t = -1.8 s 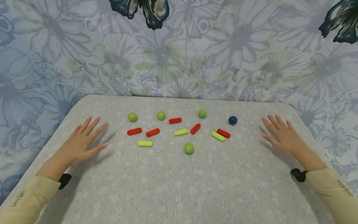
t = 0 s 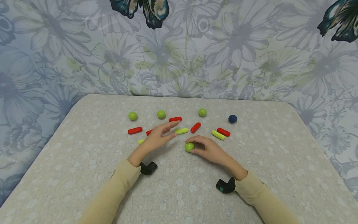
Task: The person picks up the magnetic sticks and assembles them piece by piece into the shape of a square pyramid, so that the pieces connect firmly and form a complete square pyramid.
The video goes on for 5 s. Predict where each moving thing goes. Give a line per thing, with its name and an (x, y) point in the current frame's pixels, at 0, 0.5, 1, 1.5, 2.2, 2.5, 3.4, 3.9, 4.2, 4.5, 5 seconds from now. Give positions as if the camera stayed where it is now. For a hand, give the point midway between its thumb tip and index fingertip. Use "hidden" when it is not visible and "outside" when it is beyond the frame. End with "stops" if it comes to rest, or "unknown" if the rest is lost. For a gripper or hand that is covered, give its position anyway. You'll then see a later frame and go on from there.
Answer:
green magnetic ball: (190, 147) (190, 147) (191, 146) (191, 146) (191, 146) (192, 145) (193, 153) (190, 154) stops
yellow magnetic stick: (181, 131) (181, 131) (182, 131) (176, 140) (177, 154) stops
left hand: (174, 128) (176, 129) (175, 130) (169, 140) (169, 154) (169, 154) unknown
right hand: (184, 147) (185, 146) (185, 145) (185, 145) (185, 145) (187, 144) (188, 153) (184, 155) stops

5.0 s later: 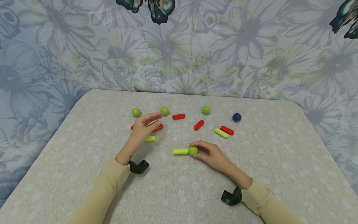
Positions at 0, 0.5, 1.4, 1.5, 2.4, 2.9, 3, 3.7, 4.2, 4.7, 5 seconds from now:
green magnetic ball: (193, 151) (193, 151) (193, 151) (193, 151) (193, 151) (194, 150) (195, 151) (193, 162) stops
green magnetic ball: (165, 111) (165, 111) (163, 110) (163, 112) (164, 151) (169, 149) (171, 146) (189, 139) stops
yellow magnetic stick: (181, 151) (181, 151) (181, 151) (181, 151) (181, 151) (182, 150) (183, 149) (191, 149) stops
yellow magnetic stick: (150, 139) (150, 139) (150, 139) (150, 139) (150, 139) (150, 139) (150, 139) (150, 139) (149, 139) (162, 140) (177, 139)
left hand: (158, 118) (161, 107) (160, 110) (159, 111) (161, 150) (165, 147) (166, 145) (184, 136) (147, 138) (157, 140) (171, 139)
right hand: (187, 151) (188, 151) (187, 151) (188, 151) (187, 151) (189, 150) (190, 150) (187, 161) stops

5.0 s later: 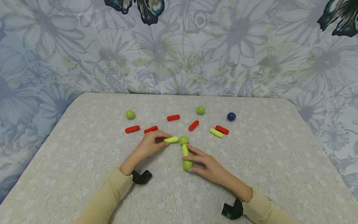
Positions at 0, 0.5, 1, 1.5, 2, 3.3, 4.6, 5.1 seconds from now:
green magnetic ball: (188, 165) (189, 165) (189, 165) (189, 165) (189, 165) (189, 165) (166, 167) (164, 168)
green magnetic ball: (183, 141) (183, 141) (184, 140) (185, 140) (185, 140) (186, 141) (189, 155) (191, 162)
green magnetic ball: (130, 114) (130, 114) (130, 114) (130, 114) (131, 116) (162, 140) (177, 135) (184, 140)
yellow magnetic stick: (185, 151) (187, 152) (187, 152) (187, 152) (187, 152) (187, 152) (177, 161) (178, 165)
yellow magnetic stick: (171, 140) (172, 141) (173, 141) (174, 141) (174, 141) (174, 141) (182, 144) (187, 149)
left hand: (165, 140) (167, 141) (166, 140) (128, 110) (129, 115) (159, 139) (167, 167) (165, 168)
right hand: (181, 165) (183, 140) (179, 137) (180, 138) (180, 137) (182, 139) (200, 133) (213, 137)

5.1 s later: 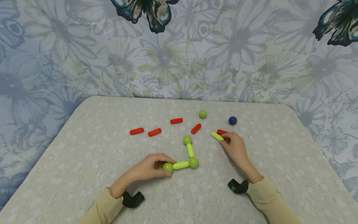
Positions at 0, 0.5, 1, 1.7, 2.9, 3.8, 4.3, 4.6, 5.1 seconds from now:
green magnetic ball: (203, 114) (203, 114) (203, 114) (203, 114) (203, 114) (186, 114) (168, 139) (170, 141) (170, 142)
yellow magnetic stick: (218, 136) (186, 133) (181, 140) stops
left hand: (169, 168) (165, 164) (166, 164) (162, 144) (195, 107) (184, 114) (166, 138) (166, 139) (141, 126)
right hand: (215, 139) (185, 135) (179, 141) stops

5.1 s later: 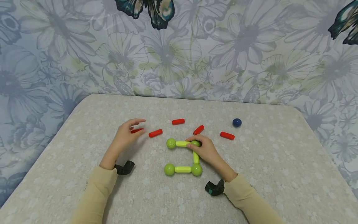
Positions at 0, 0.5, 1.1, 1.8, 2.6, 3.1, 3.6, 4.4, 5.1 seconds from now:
yellow magnetic stick: (183, 144) (183, 144) (182, 144) (183, 144) (183, 145) (183, 144) (183, 144) (183, 144) (173, 155)
red magnetic stick: (137, 131) (137, 132) (165, 152) (170, 156) (185, 168) stops
red magnetic stick: (156, 133) (156, 133) (156, 133) (156, 133) (156, 133) (155, 133) (160, 143) (170, 162) (196, 163)
left hand: (141, 126) (135, 132) (161, 151) (166, 155) (153, 137) (149, 135) (157, 146) (168, 166) (163, 156)
right hand: (182, 143) (181, 143) (181, 144) (180, 145) (180, 145) (180, 145) (180, 145) (180, 145) (196, 156)

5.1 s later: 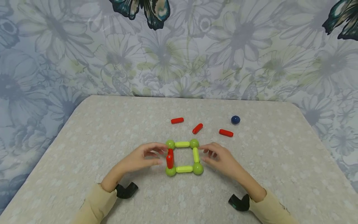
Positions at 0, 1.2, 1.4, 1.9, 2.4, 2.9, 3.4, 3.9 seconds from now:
green magnetic ball: (197, 169) (196, 143) stops
green magnetic ball: (171, 144) (171, 166) stops
red magnetic stick: (177, 121) (177, 121) (177, 121) (177, 121) (177, 121) (173, 118) (169, 147) (172, 158)
left hand: (162, 154) (166, 165) (165, 157) (175, 116) (175, 121) (169, 119) (167, 146) (169, 158)
right hand: (195, 154) (189, 143) stops

